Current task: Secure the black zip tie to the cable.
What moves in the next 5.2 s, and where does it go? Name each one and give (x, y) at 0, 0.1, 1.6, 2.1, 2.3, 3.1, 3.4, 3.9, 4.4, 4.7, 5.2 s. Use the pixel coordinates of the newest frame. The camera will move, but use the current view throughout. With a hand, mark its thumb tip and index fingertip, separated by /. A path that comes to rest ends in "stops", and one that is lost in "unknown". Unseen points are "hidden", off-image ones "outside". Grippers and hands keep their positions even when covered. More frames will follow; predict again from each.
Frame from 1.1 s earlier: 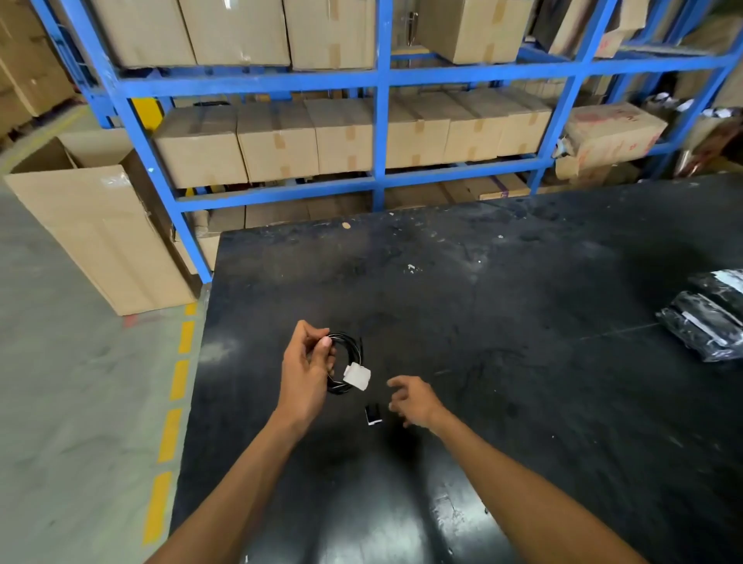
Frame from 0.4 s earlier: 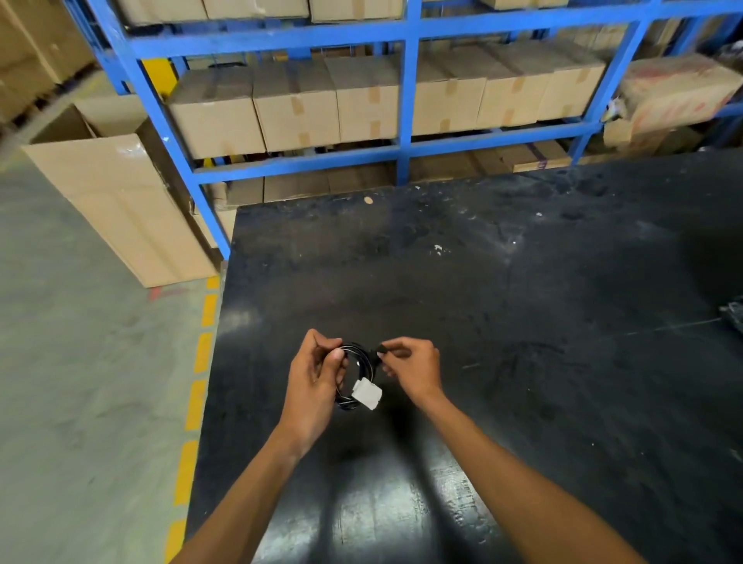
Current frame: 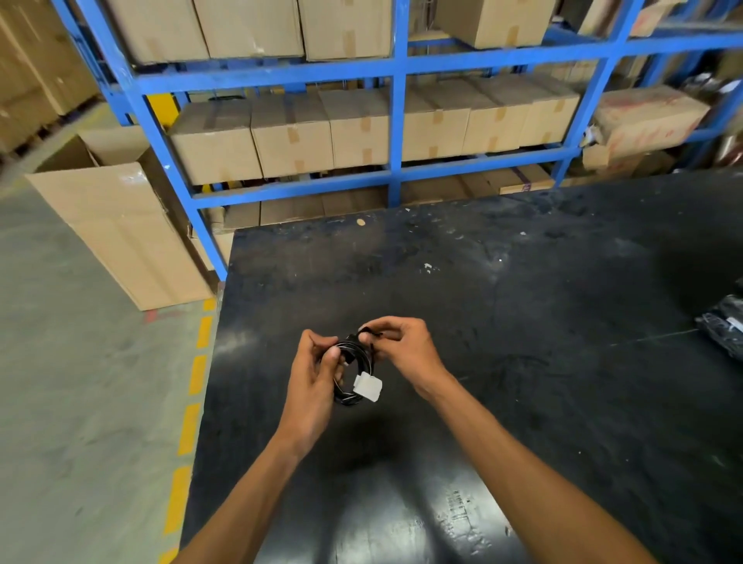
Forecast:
coiled black cable with white tag: (352, 372) (352, 370) (362, 353) (356, 342) (355, 342) (360, 346) (358, 339) (350, 344) (329, 379) (332, 406) (337, 468)
black tie with white label: (362, 341) (361, 338) (378, 309) (368, 298) (364, 299) (361, 315) (358, 302) (351, 313) (335, 354) (341, 388) (349, 460)
left hand: (337, 346)/(338, 350) (336, 344)/(337, 349) (348, 354)/(354, 321) (347, 326)/(346, 305) (351, 322)/(346, 306) (346, 312)/(351, 305) (337, 302)/(348, 294) (332, 307)/(339, 303) (322, 345)/(326, 338) (322, 382)/(315, 372) (320, 475)/(318, 456)
right hand: (360, 339)/(360, 333) (362, 339)/(360, 332) (360, 319)/(364, 302) (355, 304)/(364, 296) (356, 297)/(361, 302) (364, 312)/(365, 307) (367, 295)/(369, 298) (357, 305)/(355, 299) (338, 352)/(339, 345) (347, 388)/(348, 386) (357, 463)/(356, 459)

